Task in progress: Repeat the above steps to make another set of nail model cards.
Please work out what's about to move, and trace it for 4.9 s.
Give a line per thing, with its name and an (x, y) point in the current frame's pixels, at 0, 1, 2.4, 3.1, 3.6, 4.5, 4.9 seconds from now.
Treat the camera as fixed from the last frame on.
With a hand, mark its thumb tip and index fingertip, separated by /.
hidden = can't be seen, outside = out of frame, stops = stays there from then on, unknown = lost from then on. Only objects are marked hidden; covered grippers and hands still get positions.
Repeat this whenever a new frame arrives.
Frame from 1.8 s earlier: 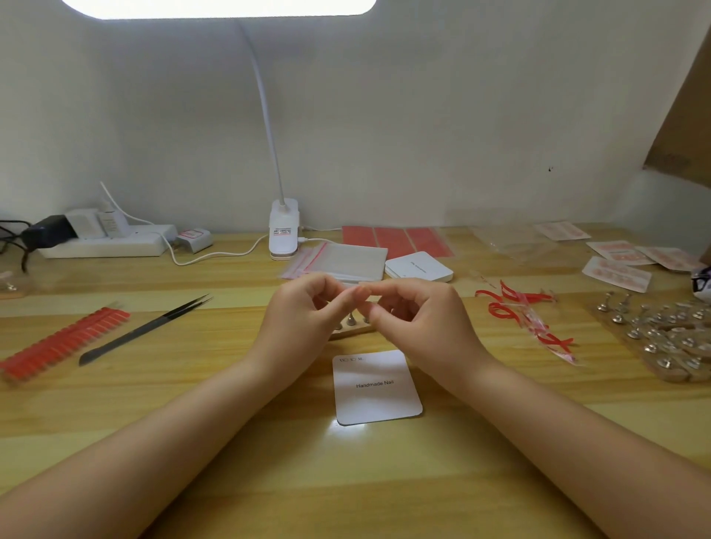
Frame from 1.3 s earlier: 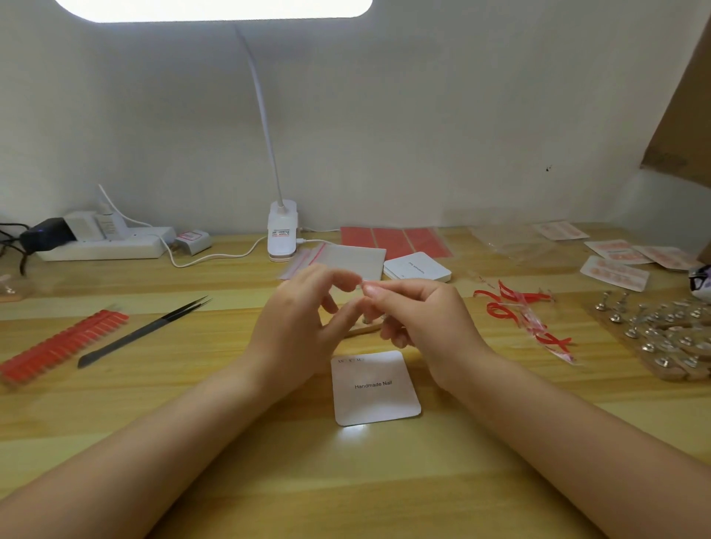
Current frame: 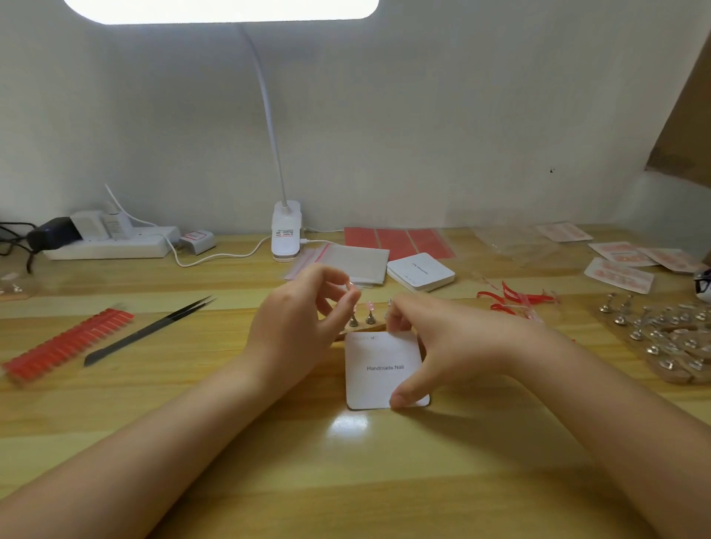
white Handmade Nail card: (386, 369) (399, 259) (383, 262) (389, 259) (385, 262) (381, 273) (378, 286)
pink press-on nail: (351, 286) (328, 217) (355, 240) (365, 240) (364, 239) (358, 254) (355, 265)
left hand: (358, 292)/(348, 280) (331, 222)/(326, 208) (354, 235)/(341, 244) (361, 241)/(353, 230) (361, 240)/(357, 234) (359, 253)/(360, 248) (355, 264)/(354, 251)
right hand: (387, 405)/(387, 335) (384, 257)/(387, 235) (367, 262)/(368, 244) (371, 256)/(373, 240) (368, 256)/(369, 242) (371, 275)/(365, 251) (371, 292)/(360, 266)

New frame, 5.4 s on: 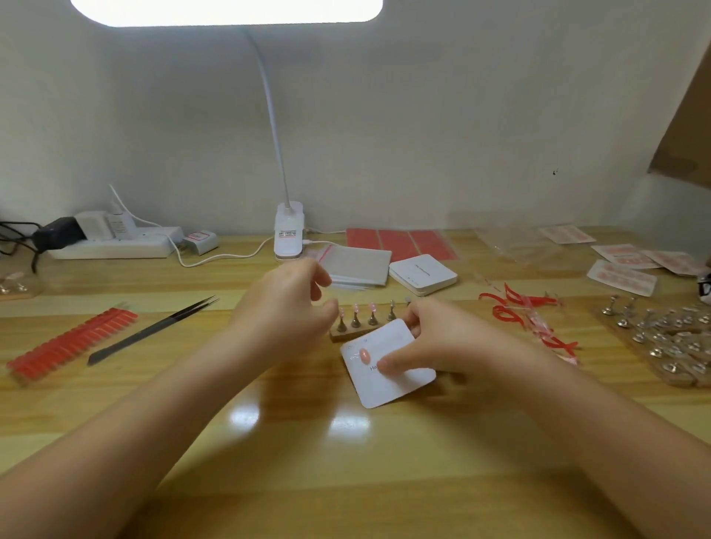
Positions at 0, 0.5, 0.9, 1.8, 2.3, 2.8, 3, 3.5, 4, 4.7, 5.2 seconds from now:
pink press-on nail: (373, 307) (373, 307) (388, 308) (372, 310) (370, 313) (332, 295) (336, 297) (338, 296) (341, 290) (371, 299) (375, 297)
pink press-on nail: (355, 308) (355, 308) (375, 309) hidden hidden (358, 304) (358, 304) (358, 304) (358, 304) hidden hidden
small metal nail holder peg: (355, 321) (360, 318) (373, 322) (358, 318) stops
left hand: (337, 294)/(332, 279) (350, 324)/(350, 287) (367, 339)/(363, 294) (379, 320)/(368, 305) (368, 309)/(366, 309) (323, 286)/(333, 298) (329, 292)/(340, 306) (328, 293)/(339, 307) (332, 288)/(342, 293) (369, 289)/(374, 310) (376, 302)/(374, 295)
right hand: (373, 367)/(398, 345) (384, 310)/(392, 324) (385, 315)/(384, 323) (377, 317)/(375, 317) (373, 320)/(375, 318) (373, 311)/(378, 317) (373, 311)/(380, 321) (378, 306)/(383, 320) (380, 316)/(386, 321) (369, 304)/(359, 308) (376, 297)/(376, 314)

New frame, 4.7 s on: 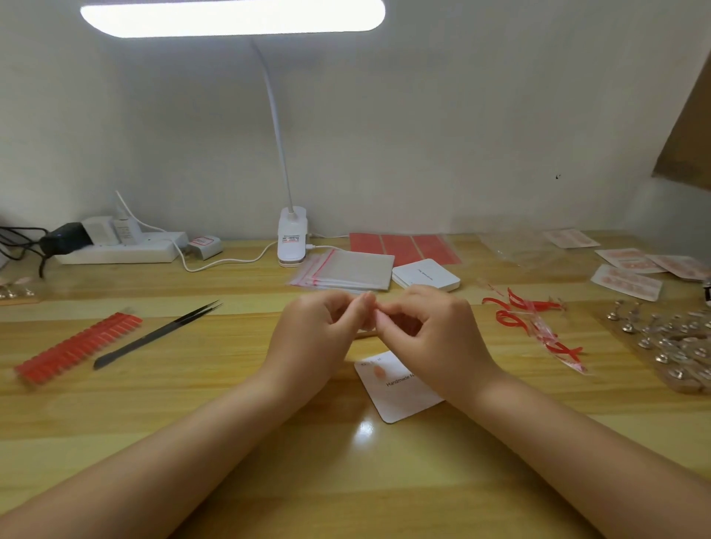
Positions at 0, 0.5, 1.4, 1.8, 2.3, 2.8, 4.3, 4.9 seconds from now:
white Handmade Nail card: (403, 383) (403, 383) (406, 364) (385, 327) (373, 262) (373, 265) (376, 259) (368, 270)
pink press-on nail: (380, 372) (380, 372) (383, 353) (367, 316) (352, 244) (348, 245) (352, 243) (346, 252)
pink press-on nail: (374, 304) (378, 302) (369, 308) (349, 284) (318, 205) (318, 208) (356, 247) (370, 252)
left hand: (372, 294)/(377, 314) (379, 307)/(377, 300) (370, 309)/(358, 298) (352, 290)/(344, 279) (331, 212)/(310, 197) (329, 211)/(315, 199) (360, 249)/(342, 227) (380, 260)/(360, 240)
right hand: (372, 309)/(363, 312) (379, 302)/(379, 319) (409, 397)/(399, 326) (380, 347)/(389, 271) (392, 261)/(384, 242) (390, 259)/(382, 246) (392, 253)/(390, 242) (379, 266)/(380, 250)

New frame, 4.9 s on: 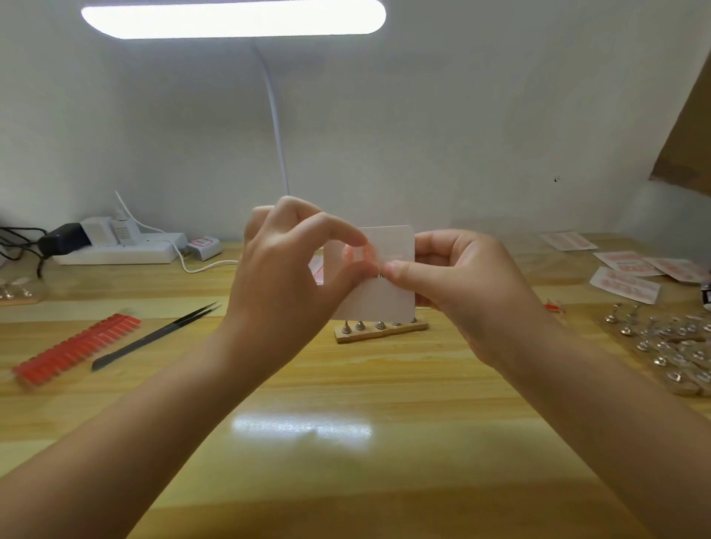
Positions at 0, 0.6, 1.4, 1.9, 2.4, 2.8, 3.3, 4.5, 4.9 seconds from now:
white Handmade Nail card: (370, 273) (371, 275) (383, 269) (391, 282) (389, 286) (383, 302) (370, 374) stops
pink press-on nail: (348, 255) (354, 251) (362, 247) (370, 262) (371, 267) (363, 286) hidden (346, 368) (346, 368)
pink press-on nail: (370, 255) (369, 259) (385, 248) (388, 259) (390, 264) (383, 286) (366, 357) (363, 365) (363, 365)
pink press-on nail: hidden hidden hidden hidden hidden hidden (361, 310) (381, 317) (386, 313)
small metal nail holder peg: (360, 326) (360, 326) (360, 326) (360, 326) (360, 326) (360, 326) (360, 326) (378, 328) (383, 322)
left hand: (380, 262)/(360, 242) (383, 268)/(370, 249) (372, 255)/(360, 224) (379, 270)/(364, 249) (372, 259)/(365, 255) (362, 274)/(363, 280) (353, 338)/(338, 339) (377, 339)/(364, 292) (368, 332)/(358, 298)
right hand: (379, 268)/(380, 253) (378, 268)/(378, 253) (387, 258)/(387, 247) (384, 256)/(378, 259) (387, 260)/(379, 263) (381, 275)/(376, 290) (409, 313)/(403, 288) (374, 319)/(374, 336) (381, 318)/(377, 329)

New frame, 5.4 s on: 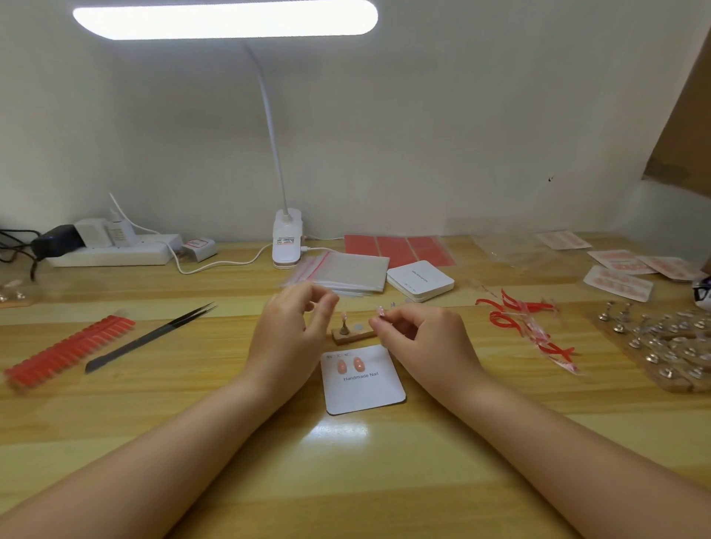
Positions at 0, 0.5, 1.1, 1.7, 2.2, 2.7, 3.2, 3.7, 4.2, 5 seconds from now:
pink press-on nail: (381, 311) (375, 309) (365, 314) (363, 317) (366, 316) (364, 312) (364, 313) (364, 311) (329, 306) (355, 315)
left hand: (337, 298)/(338, 300) (360, 310)/(355, 310) (360, 314)/(361, 310) (369, 326)/(359, 313) (362, 318)/(354, 318) (361, 320)/(366, 299) (359, 313)/(355, 312) (357, 311)/(353, 309) (323, 295)/(321, 297) (354, 320)/(348, 312)
right hand: (374, 319)/(376, 332) (375, 318)/(373, 318) (369, 322)/(364, 315) (366, 325)/(364, 326) (370, 322)/(372, 329) (367, 322)/(370, 325) (368, 318)/(371, 325) (370, 315)/(372, 324) (377, 306)/(378, 315) (378, 322)/(384, 343)

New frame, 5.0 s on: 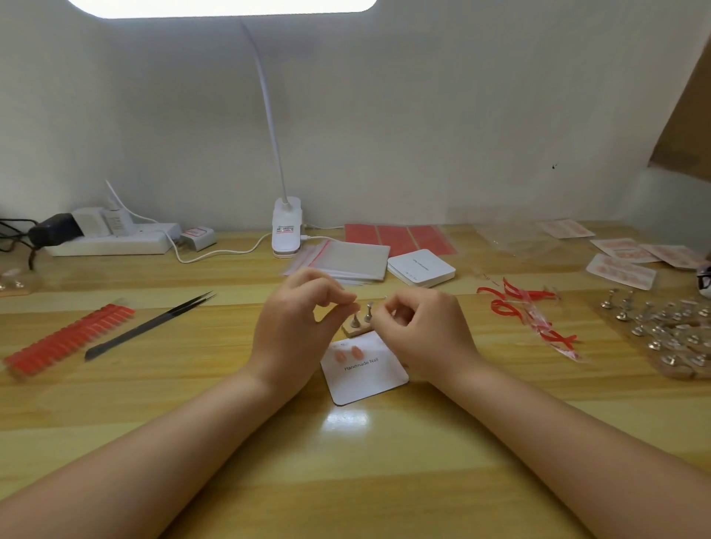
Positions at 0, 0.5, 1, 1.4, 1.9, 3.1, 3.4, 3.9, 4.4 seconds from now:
pink press-on nail: (355, 302) (365, 306) (368, 302) (363, 306) (367, 295) (367, 280) (360, 277) (364, 275) (371, 279)
left hand: (354, 308)/(348, 300) (367, 311)/(352, 307) (365, 310)/(353, 304) (358, 297)/(346, 298) (370, 299)/(350, 295) (362, 269)/(353, 274) (357, 266)/(347, 283) (364, 267)/(359, 277) (367, 287)/(364, 270)
right hand: (379, 309)/(385, 330) (364, 301)/(356, 314) (371, 303)/(352, 306) (366, 306)/(352, 305) (368, 297)/(358, 298) (374, 274)/(356, 292) (359, 286)/(354, 284) (362, 278)/(364, 289) (371, 279)/(368, 294)

